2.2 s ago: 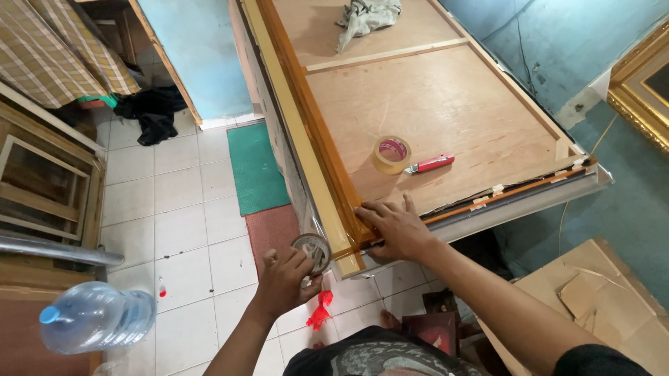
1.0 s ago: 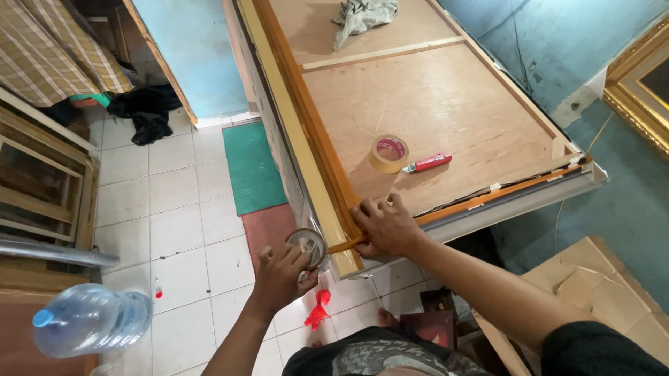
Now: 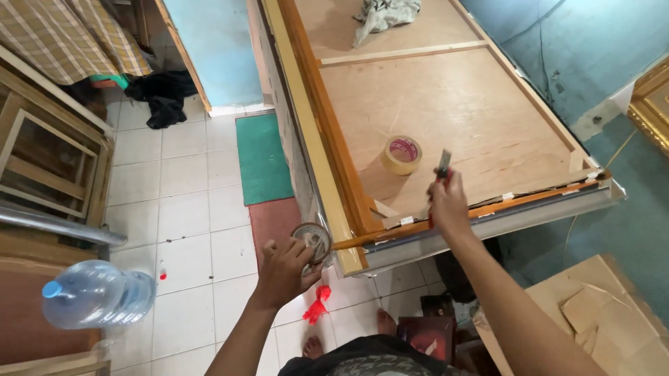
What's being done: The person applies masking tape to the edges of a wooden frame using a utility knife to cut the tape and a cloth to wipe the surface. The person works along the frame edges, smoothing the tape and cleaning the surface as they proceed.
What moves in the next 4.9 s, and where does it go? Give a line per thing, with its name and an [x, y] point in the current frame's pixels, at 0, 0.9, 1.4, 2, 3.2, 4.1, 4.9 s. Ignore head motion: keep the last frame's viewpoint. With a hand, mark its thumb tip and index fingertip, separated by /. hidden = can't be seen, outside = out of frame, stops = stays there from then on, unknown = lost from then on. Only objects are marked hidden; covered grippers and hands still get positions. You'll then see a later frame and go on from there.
brown tape roll: [310, 242] [314, 245] [290, 214] [465, 151] [449, 159] stops
red utility knife: [440, 180] [374, 283] [384, 261] [463, 154] [433, 178] stops
left hand: [321, 263]/[307, 266] [324, 264]/[312, 268] [300, 225]/[291, 234] [350, 249]/[345, 237] [346, 231]/[345, 233] [367, 251]/[355, 234] [367, 244]/[363, 238]
right hand: [437, 184]/[438, 173] [361, 255]/[355, 270] [360, 238]/[359, 241] [449, 163]/[464, 156] [380, 224]/[380, 203] [382, 237]/[373, 211] [371, 245]/[374, 241]

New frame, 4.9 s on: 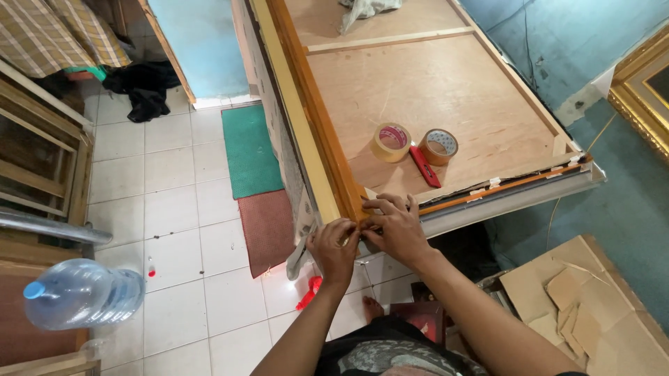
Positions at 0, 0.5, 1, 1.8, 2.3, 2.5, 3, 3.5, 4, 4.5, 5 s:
left hand: [360, 232]/[356, 226] [365, 231]/[358, 210] [363, 228]/[363, 230] [363, 227]/[354, 224] [356, 207]/[354, 199] [449, 223]/[452, 203] [534, 219]/[538, 187] [554, 219]/[563, 185] [561, 218]/[574, 182] stops
right hand: [364, 233]/[367, 228] [381, 216]/[379, 206] [383, 220]/[383, 213] [372, 223]/[373, 206] [460, 219]/[461, 205] [502, 212]/[510, 198] [557, 182]/[569, 173] [572, 173]/[584, 162] [589, 161]/[585, 156] [588, 160]/[580, 157] [588, 151]/[591, 149]

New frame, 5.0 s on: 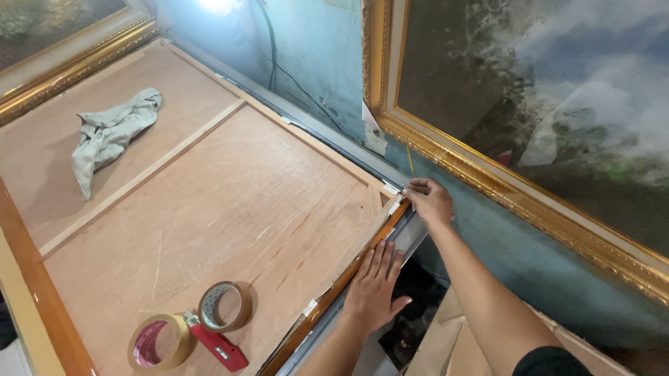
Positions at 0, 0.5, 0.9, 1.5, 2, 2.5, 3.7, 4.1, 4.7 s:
grey cloth: [113, 132] [113, 132] [113, 132] [113, 132] [113, 132] [113, 132] [70, 226] [86, 274] outside
left hand: [412, 296]/[401, 251] [403, 298]/[392, 256] [369, 346]/[351, 297] outside outside outside outside outside outside
right hand: [405, 191]/[409, 186] [398, 221]/[413, 198] [352, 273]/[364, 240] outside outside outside outside outside outside

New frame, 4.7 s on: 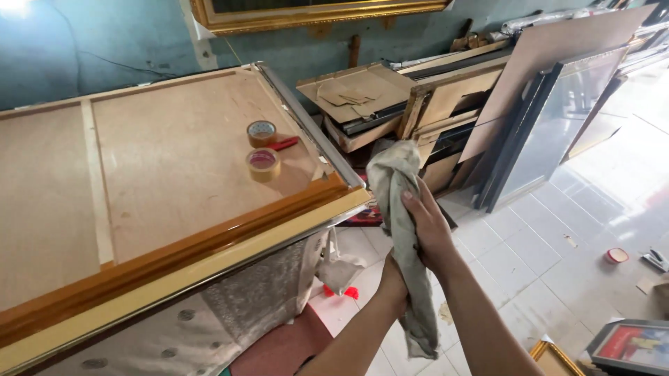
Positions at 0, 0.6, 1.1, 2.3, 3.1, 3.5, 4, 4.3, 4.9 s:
grey cloth: [402, 230] [379, 190] [355, 191] [330, 192] [285, 133] [279, 123] [276, 118] [278, 112] [276, 94]
left hand: [397, 231]/[399, 236] [373, 150]/[376, 154] [352, 141]/[339, 141] [348, 163]/[327, 168] [310, 99]/[294, 94] [298, 93]/[279, 88] [284, 82]/[280, 88] stops
right hand: [398, 188]/[408, 173] [387, 158]/[382, 150] [346, 126]/[348, 127] [355, 164]/[343, 163] [301, 98]/[293, 100] [264, 75]/[261, 71] [269, 73]/[265, 71] [266, 66]/[263, 65] [264, 52]/[255, 56]

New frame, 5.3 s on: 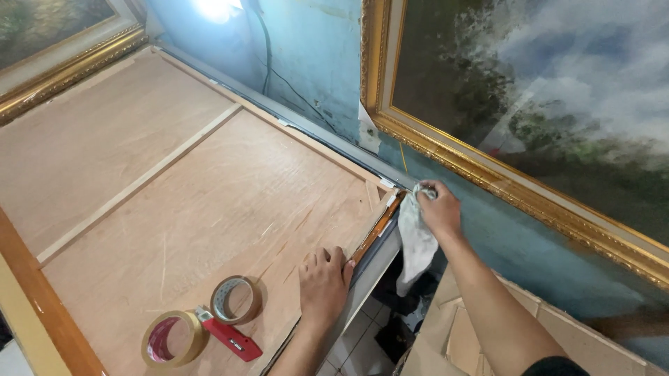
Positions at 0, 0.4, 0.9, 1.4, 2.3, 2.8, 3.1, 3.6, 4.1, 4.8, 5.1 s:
brown tape roll: [236, 300] [236, 300] [236, 300] [236, 300] [236, 300] [236, 300] [236, 300] [235, 294] [248, 300] [250, 309] [227, 333]
grey cloth: [415, 235] [370, 253] [393, 254] [353, 307] outside outside [222, 253] [218, 221] stops
left hand: [351, 261]/[337, 259] [352, 262]/[339, 261] [319, 306]/[316, 292] outside/[232, 372] outside outside outside outside/[199, 370] [254, 333]/[247, 323] [258, 347]/[258, 333] outside/[233, 366]
right hand: [421, 194]/[419, 186] [379, 235]/[381, 228] [396, 212]/[398, 205] [351, 279]/[351, 269] outside outside [255, 270]/[248, 266] [227, 342]/[221, 312] [268, 318]/[267, 298] [273, 330]/[261, 290] [250, 363]/[225, 320]

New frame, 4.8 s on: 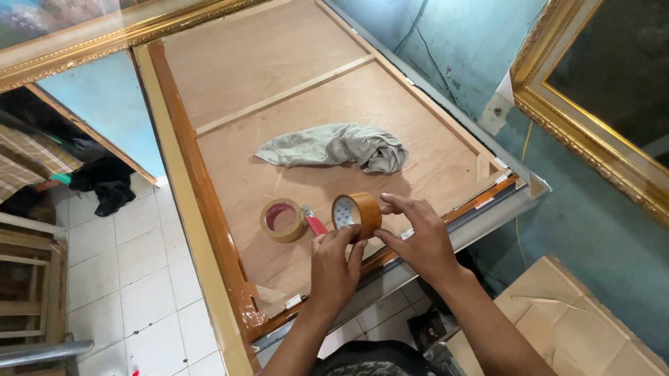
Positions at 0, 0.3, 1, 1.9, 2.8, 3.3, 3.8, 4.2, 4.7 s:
brown tape roll: [356, 215] [337, 224] [297, 249] [346, 223] [390, 233] [371, 227] [377, 216] [383, 219] [386, 227]
left hand: [362, 241]/[363, 232] [339, 256]/[345, 244] [287, 287]/[292, 276] [351, 235]/[349, 224] [386, 261]/[380, 256] [374, 256]/[377, 248] [381, 246]/[382, 240] [385, 246]/[384, 240] [387, 250]/[387, 238]
right hand: [376, 234]/[382, 195] [352, 250]/[352, 205] [307, 277]/[326, 249] [396, 227]/[398, 209] [422, 220]/[397, 201] [393, 243]/[400, 227] [403, 233]/[412, 224] [408, 232]/[429, 228] [405, 209]/[411, 200]

